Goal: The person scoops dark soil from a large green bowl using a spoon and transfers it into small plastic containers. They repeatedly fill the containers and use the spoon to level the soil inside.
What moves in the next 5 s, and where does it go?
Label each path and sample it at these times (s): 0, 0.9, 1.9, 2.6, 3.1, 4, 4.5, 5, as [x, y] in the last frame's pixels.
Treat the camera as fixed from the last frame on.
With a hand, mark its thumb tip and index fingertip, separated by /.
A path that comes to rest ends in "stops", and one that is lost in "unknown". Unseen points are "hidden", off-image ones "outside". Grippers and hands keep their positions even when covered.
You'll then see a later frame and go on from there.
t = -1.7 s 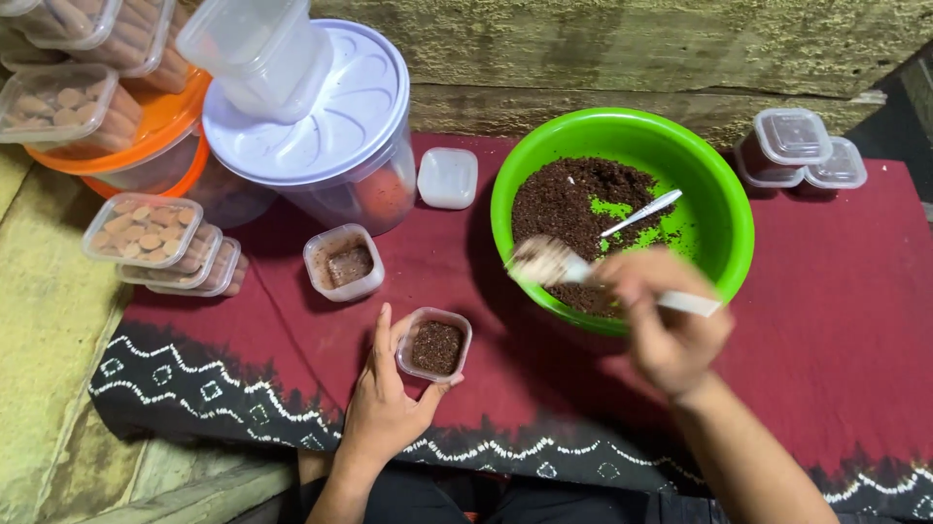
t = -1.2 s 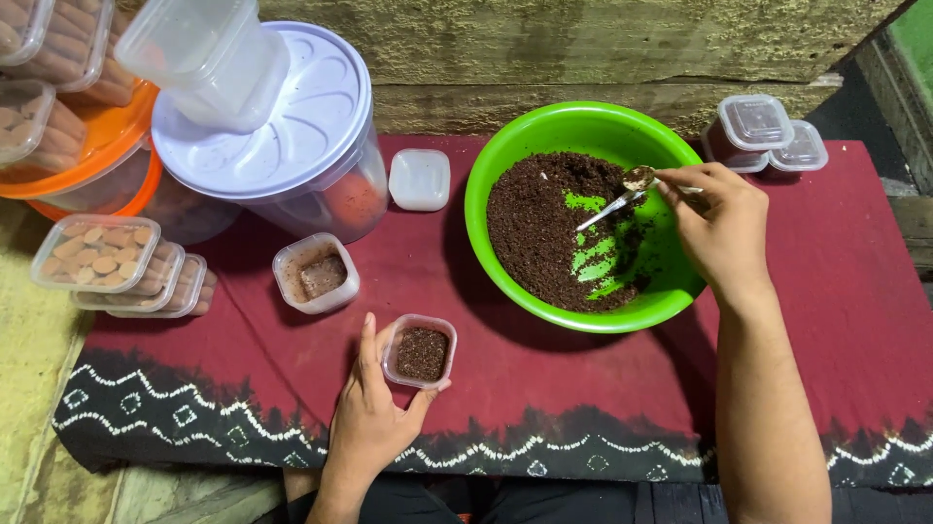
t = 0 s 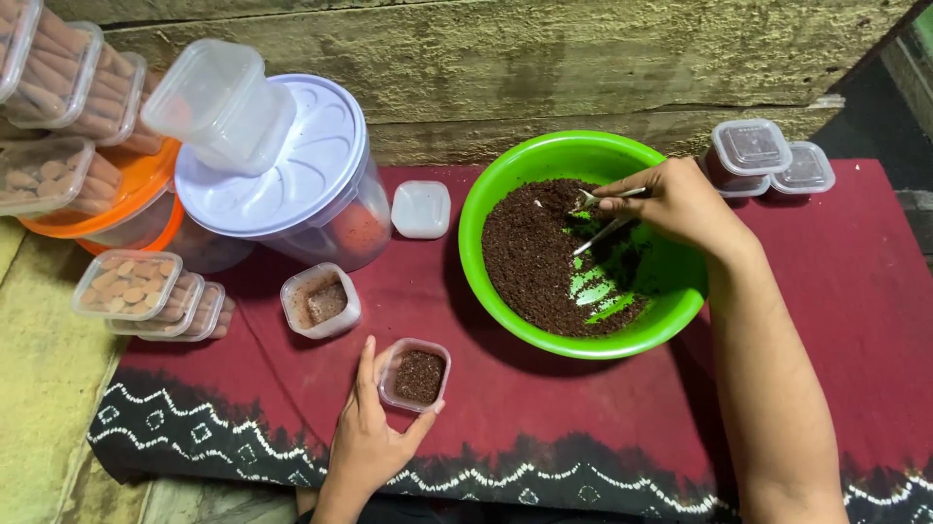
small clear square plastic container: [414, 376] [507, 245] [439, 348] [392, 398] [401, 397] stops
metal spoon: [609, 196] [642, 179] [487, 341] [413, 420] [417, 409] [417, 416] [421, 409] [421, 406]
left hand: [439, 412]/[367, 339] [531, 289]/[461, 184] [467, 384]/[370, 293] [409, 434]/[335, 355] [417, 433]/[349, 357] [417, 436]/[354, 357] [420, 429]/[352, 359] [425, 423]/[354, 362]
right hand: [601, 208]/[594, 192] [672, 197]/[660, 168] [525, 378]/[515, 355] [418, 448]/[416, 429] [423, 435]/[429, 423] [423, 446]/[427, 433] [426, 434]/[429, 422] [426, 430]/[428, 418]

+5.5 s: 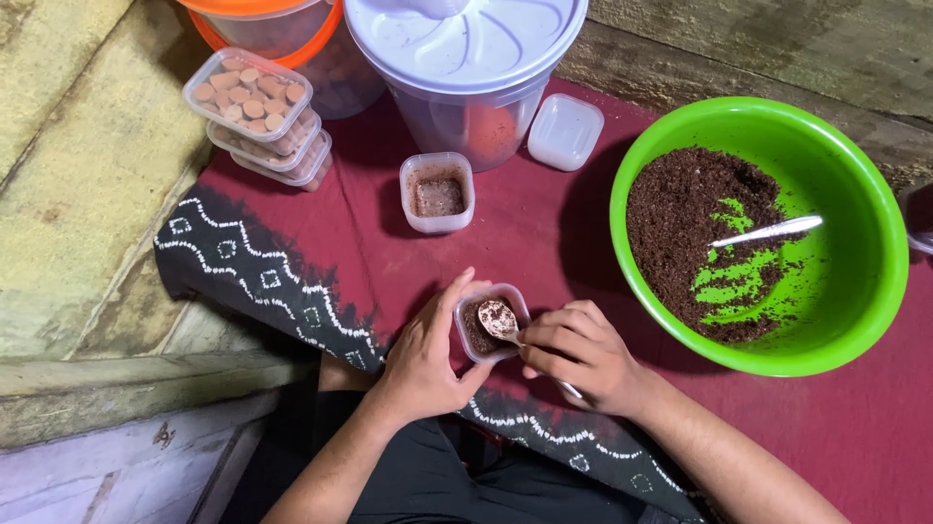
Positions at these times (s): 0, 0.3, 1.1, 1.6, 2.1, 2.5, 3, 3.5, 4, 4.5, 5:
metal spoon: [520, 344] [524, 343] [520, 343] [521, 334] [521, 342] [522, 336] [525, 332] [523, 339] [523, 335] [756, 230] [802, 219]
left hand: [495, 359]/[471, 270] [478, 360]/[461, 264] [510, 361]/[448, 258] [505, 358]/[461, 261] [482, 354]/[458, 263] [482, 355]/[457, 261] [502, 358]/[465, 263] [497, 356]/[461, 261] [497, 354]/[463, 264] [502, 353]/[469, 274] [508, 348]/[466, 278]
right hand: [525, 371]/[521, 359] [525, 368]/[524, 358] [522, 369]/[523, 360] [523, 356]/[518, 347] [530, 369]/[525, 359] [522, 361]/[520, 353] [533, 357]/[520, 348] [528, 364]/[521, 356] [523, 358]/[522, 353] [776, 239]/[767, 238] [802, 224]/[800, 215]

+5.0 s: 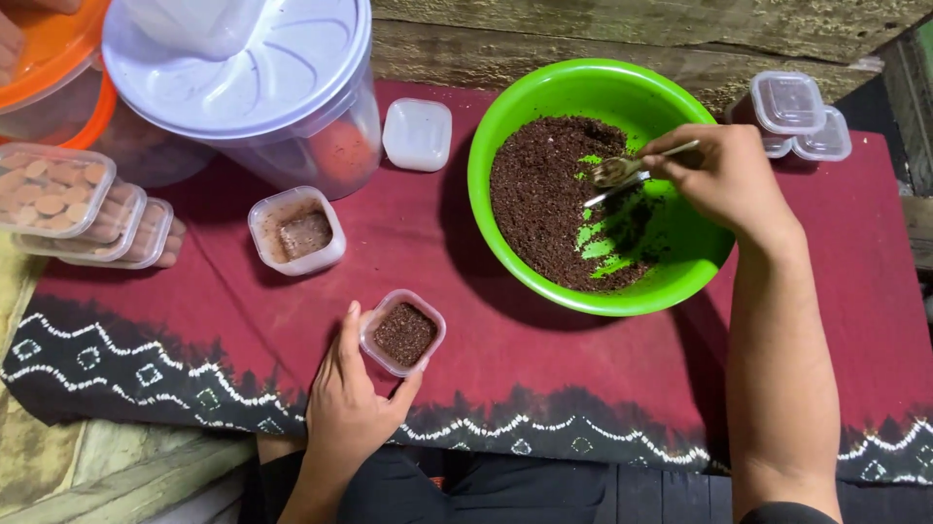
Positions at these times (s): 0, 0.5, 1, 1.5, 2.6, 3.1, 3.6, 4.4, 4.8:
small clear square plastic container: [402, 333] [402, 334] [402, 335] [403, 336] [455, 316] stops
metal spoon: [644, 162] [607, 183] [612, 185] [603, 205] [623, 211] [616, 192] [606, 199] [676, 176] [681, 175]
white plastic spoon: [605, 196] [605, 196] [605, 196] [605, 196] [605, 196] [605, 196] [605, 196] [605, 196] [648, 223]
left hand: [422, 363]/[351, 310] [423, 364]/[352, 311] [422, 365]/[351, 312] [424, 365]/[353, 310] [470, 355]/[402, 273] [467, 350]/[399, 266] stops
right hand: [646, 165]/[642, 158] [601, 190]/[595, 179] [613, 194]/[605, 184] [600, 219]/[590, 210] [632, 246]/[613, 205] [653, 186]/[649, 171] [635, 185]/[668, 189] [718, 177]/[705, 155] [661, 241]/[681, 191]

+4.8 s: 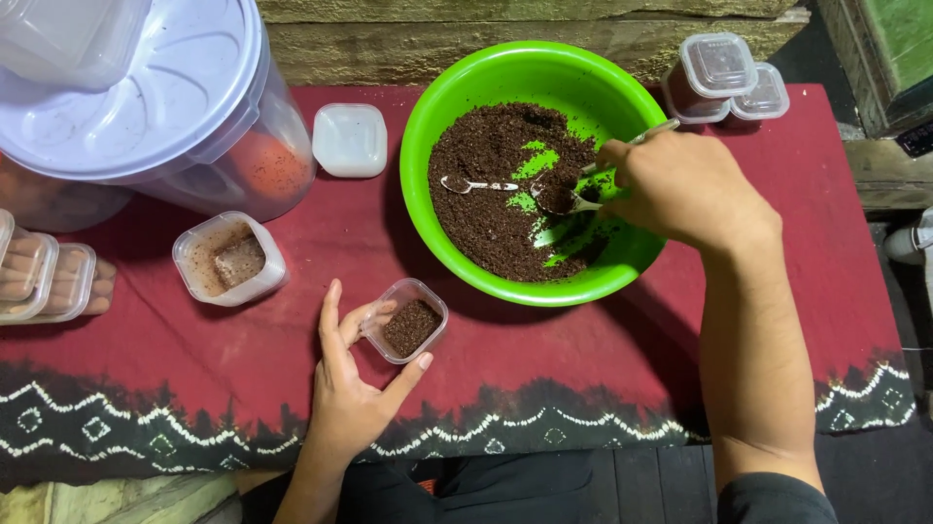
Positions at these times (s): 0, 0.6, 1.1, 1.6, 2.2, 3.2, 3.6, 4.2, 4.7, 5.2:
small clear square plastic container: [405, 322] [403, 324] [438, 274] [537, 228] [459, 308] [355, 361] stops
white plastic spoon: [586, 205] [577, 188] [606, 172] [674, 198] [506, 322] [300, 416] [344, 453] [369, 459] [338, 410] [325, 402]
left hand: [425, 358]/[336, 281] [425, 360]/[329, 285] [460, 318]/[353, 229] [551, 265]/[470, 167] [476, 343]/[371, 272] [373, 396]/[280, 332] [379, 396]/[278, 339] [382, 395]/[283, 340] [383, 390]/[287, 338] [384, 386]/[289, 340]
right hand: [608, 220]/[621, 167] [580, 193]/[601, 185] [614, 174]/[614, 160] [643, 198]/[651, 193] [583, 265]/[564, 271] [401, 391]/[380, 376] [409, 386]/[398, 380] [391, 410]/[385, 411] [401, 375]/[400, 375] [399, 400]/[401, 392]

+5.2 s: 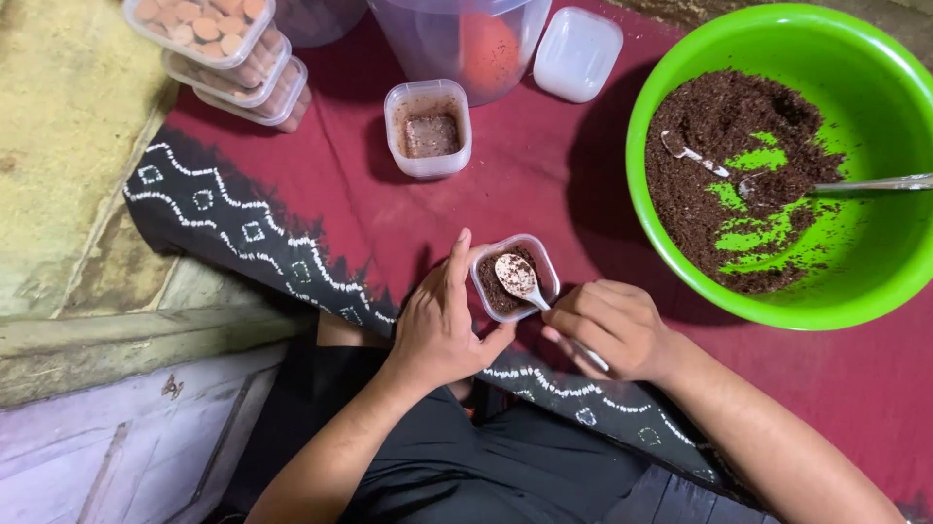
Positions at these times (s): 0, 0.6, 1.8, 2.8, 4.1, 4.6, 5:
white plastic spoon: [544, 306] [540, 295] [551, 294] [557, 288] [549, 285] [543, 311] [540, 320]
right hand: [550, 333]/[546, 326] [541, 323]/[540, 320] [570, 315]/[556, 309] [587, 289]/[568, 298] [560, 293]/[554, 296] [556, 342]/[550, 333] [553, 352]/[547, 345]

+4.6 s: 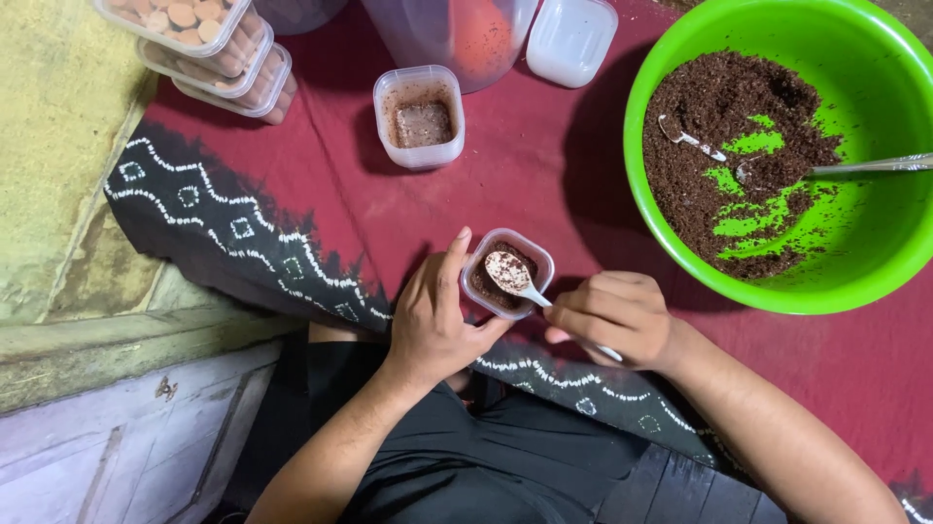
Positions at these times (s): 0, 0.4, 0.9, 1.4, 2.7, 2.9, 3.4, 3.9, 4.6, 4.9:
left hand: [520, 298]/[466, 232] [530, 312]/[456, 224] [509, 306]/[463, 230] [513, 305]/[462, 231] [512, 313]/[457, 225] [512, 312]/[457, 227] [513, 305]/[456, 217] [521, 306]/[457, 214] [516, 299]/[444, 218] [523, 302]/[449, 222]
right hand: [556, 332]/[549, 324] [553, 343]/[547, 336] [545, 330]/[541, 326] [548, 346]/[536, 336] [537, 336]/[531, 327] [538, 338]/[535, 330] [539, 331]/[536, 325] [546, 337]/[542, 329] [540, 322]/[539, 304] [542, 326]/[542, 306]

